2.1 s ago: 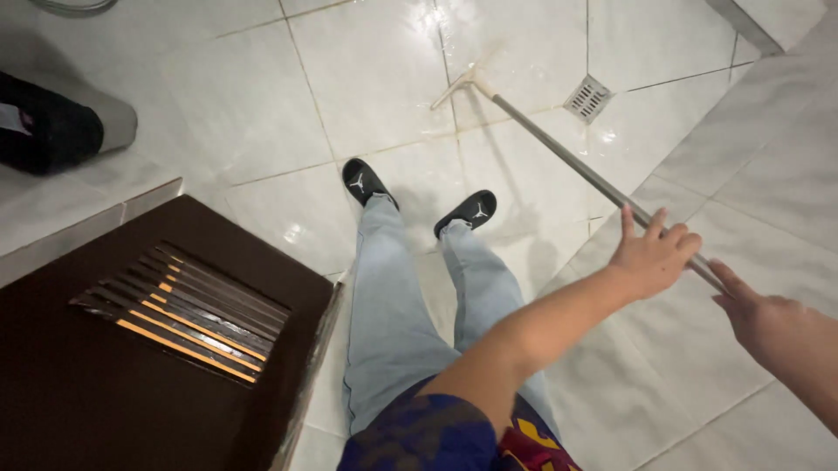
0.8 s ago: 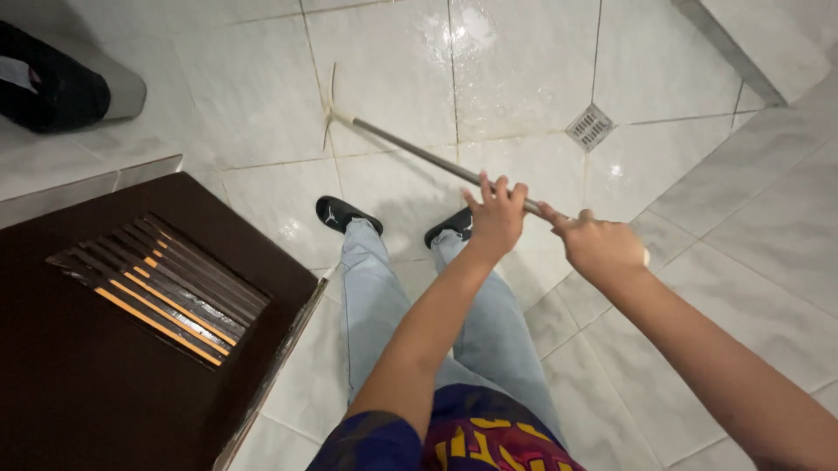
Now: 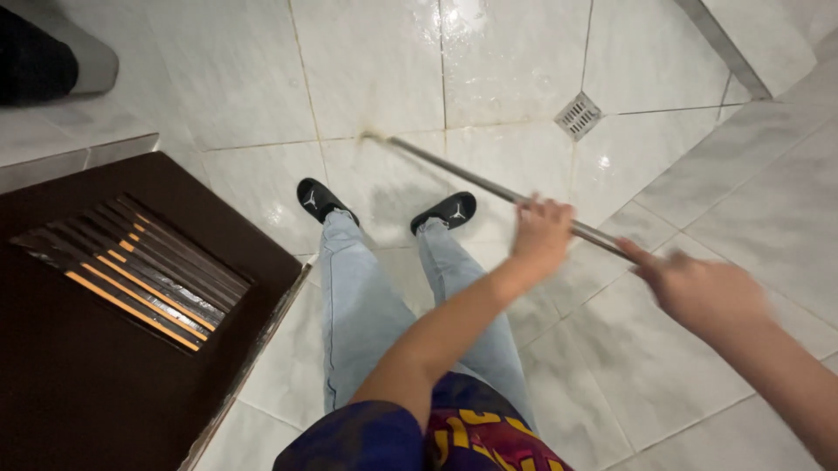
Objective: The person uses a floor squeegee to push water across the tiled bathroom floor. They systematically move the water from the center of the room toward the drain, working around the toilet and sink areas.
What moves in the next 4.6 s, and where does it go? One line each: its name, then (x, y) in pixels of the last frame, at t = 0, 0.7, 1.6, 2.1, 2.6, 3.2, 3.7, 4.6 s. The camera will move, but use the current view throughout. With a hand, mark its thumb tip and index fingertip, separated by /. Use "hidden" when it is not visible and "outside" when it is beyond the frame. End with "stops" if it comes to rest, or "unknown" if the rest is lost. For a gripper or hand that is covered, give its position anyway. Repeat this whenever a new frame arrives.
long-handled floor squeegee: (511, 196) (606, 185) (602, 196) (464, 172) (600, 198) (475, 191) (622, 252) (550, 225)
left hand: (572, 229)/(569, 212) (682, 231)/(706, 207) (656, 234)/(676, 210) (488, 181)/(494, 175) (631, 242)/(643, 229) (484, 208)/(488, 203) (646, 286)/(651, 281) (543, 270)/(553, 259)
right hand: (646, 279)/(629, 236) (746, 248)/(746, 258) (777, 297)/(759, 265) (563, 232)/(547, 210) (704, 326)/(702, 295) (546, 264)/(553, 273) (698, 363)/(709, 379) (593, 333)/(586, 317)

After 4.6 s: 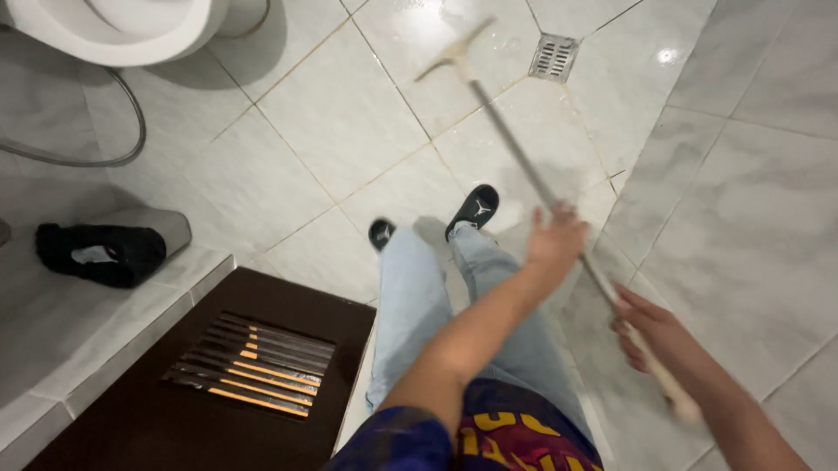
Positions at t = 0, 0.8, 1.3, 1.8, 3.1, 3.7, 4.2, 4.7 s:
long-handled floor squeegee: (547, 199) (351, 138) (383, 129) (408, 138) (394, 155) (522, 209) (456, 143) (617, 219)
left hand: (572, 240)/(581, 224) (387, 166)/(389, 155) (415, 169)/(418, 160) (424, 183)/(425, 172) (425, 235)/(425, 222) (543, 262)/(545, 256) (489, 193)/(486, 193) (634, 271)/(628, 267)
right hand: (616, 302)/(613, 283) (402, 214)/(407, 188) (425, 237)/(428, 213) (449, 243)/(449, 253) (426, 248)/(427, 226) (573, 301)/(563, 280) (521, 218)/(500, 188) (677, 310)/(669, 311)

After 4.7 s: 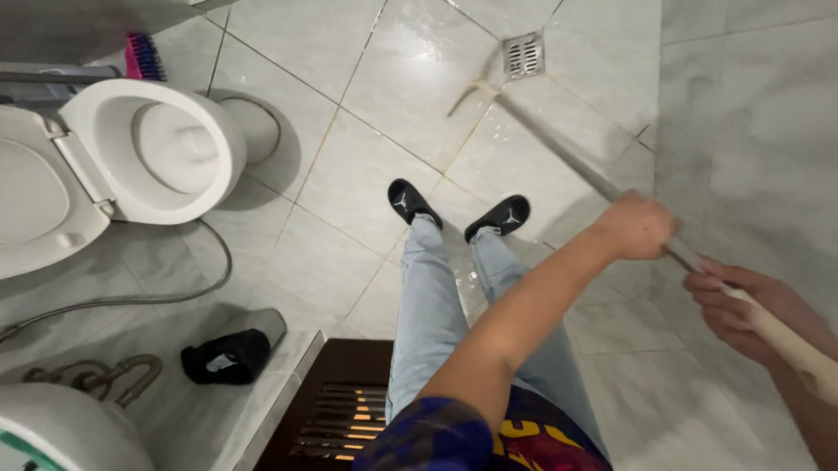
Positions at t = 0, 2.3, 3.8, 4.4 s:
long-handled floor squeegee: (613, 195) (610, 200) (486, 193) (471, 153)
left hand: (654, 240)/(648, 238) (708, 262)/(725, 240) (495, 261)/(492, 244) (422, 218)/(416, 192)
right hand: (715, 266)/(705, 271) (777, 309)/(768, 275) (495, 305)/(504, 273) (488, 245)/(495, 223)

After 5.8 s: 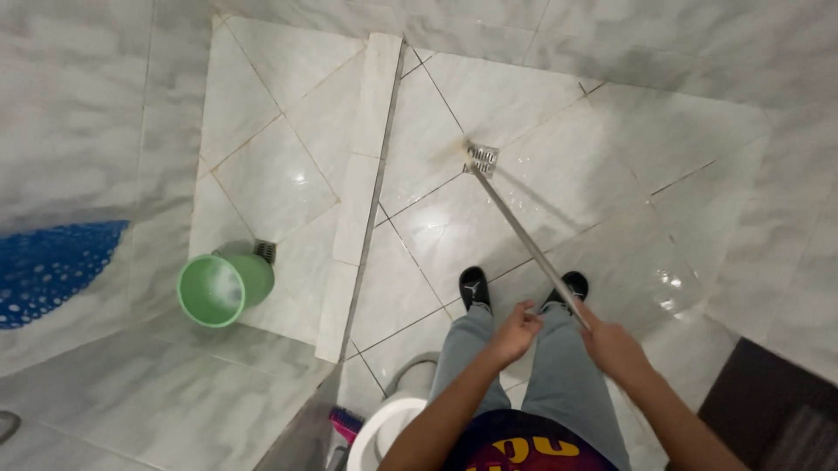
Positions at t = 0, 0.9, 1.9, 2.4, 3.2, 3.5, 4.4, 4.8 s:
long-handled floor squeegee: (530, 245) (552, 196) (564, 84) (539, 106) (559, 142) (537, 116) (541, 72) (563, 84)
left hand: (538, 320)/(532, 305) (481, 308)/(485, 296) (516, 240)/(513, 235) (500, 155)/(497, 150) (551, 153)/(558, 134) (519, 147)/(509, 114) (475, 187)/(463, 167) (474, 164)/(464, 150)
right hand: (581, 328)/(580, 299) (602, 243)/(607, 227) (689, 102)/(709, 94) (588, 115)/(590, 116) (569, 146)/(563, 133) (527, 109)/(532, 117) (530, 74)/(532, 70) (548, 86)/(557, 84)

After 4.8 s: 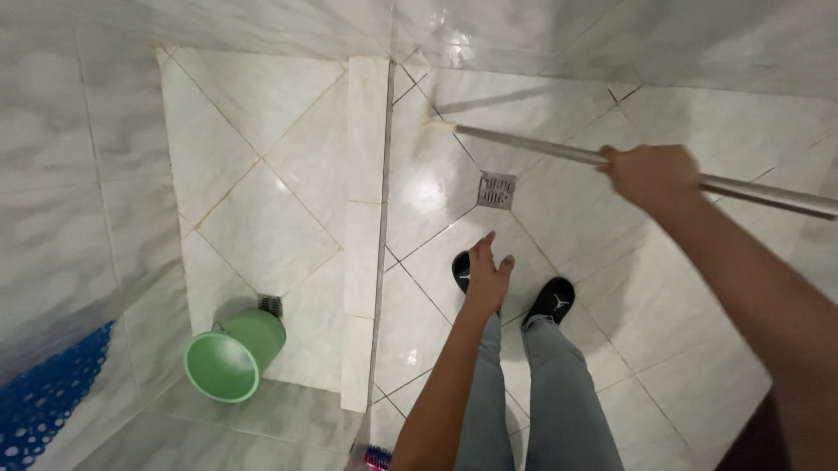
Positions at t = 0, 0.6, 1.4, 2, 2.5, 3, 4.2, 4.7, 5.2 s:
long-handled floor squeegee: (622, 164) (650, 232) (493, 243) (493, 250) (519, 304) (497, 318) (543, 295) (562, 261) (533, 318)
left hand: (510, 259)/(493, 235) (513, 272)/(498, 252) (490, 318)/(487, 319) (482, 325)/(477, 327) (492, 386)/(496, 392) (466, 405)/(463, 408) (524, 380)/(538, 390) (548, 341)/(558, 341) (518, 394)/(526, 394)
right hand: (603, 168)/(611, 159) (661, 244)/(660, 236) (482, 265)/(498, 251) (485, 266)/(500, 254) (505, 324)/(520, 309) (480, 343)/(493, 330) (525, 314)/(543, 296) (556, 267)/(568, 253) (525, 330)/(538, 313)

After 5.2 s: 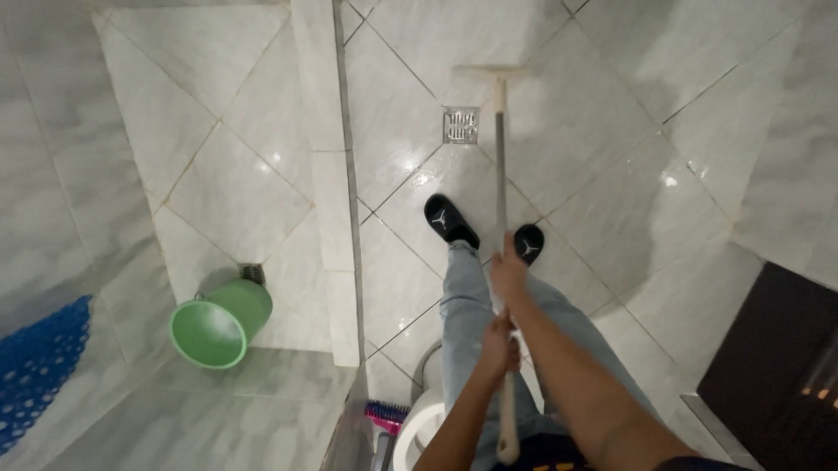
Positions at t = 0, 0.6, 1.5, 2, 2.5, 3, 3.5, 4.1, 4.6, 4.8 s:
long-handled floor squeegee: (503, 242) (521, 191) (517, 262) (563, 221) (500, 252) (679, 241) (539, 260) (620, 227) (588, 215) (663, 204)
left hand: (496, 319)/(503, 316) (523, 278)/(529, 290) (498, 334)/(499, 346) (527, 316)/(519, 314) (473, 369)/(468, 331) (629, 314)/(621, 286) (499, 363)/(496, 329) (540, 261)/(534, 251) (484, 278)/(465, 274) (567, 262)/(551, 250)
right hand: (495, 253)/(508, 237) (514, 212)/(529, 192) (494, 282)/(496, 278) (533, 238)/(555, 234) (481, 261)/(495, 256) (640, 250)/(651, 252) (506, 270)/(523, 259) (581, 226)/(605, 235) (543, 223)/(557, 233) (623, 212)/(633, 221)

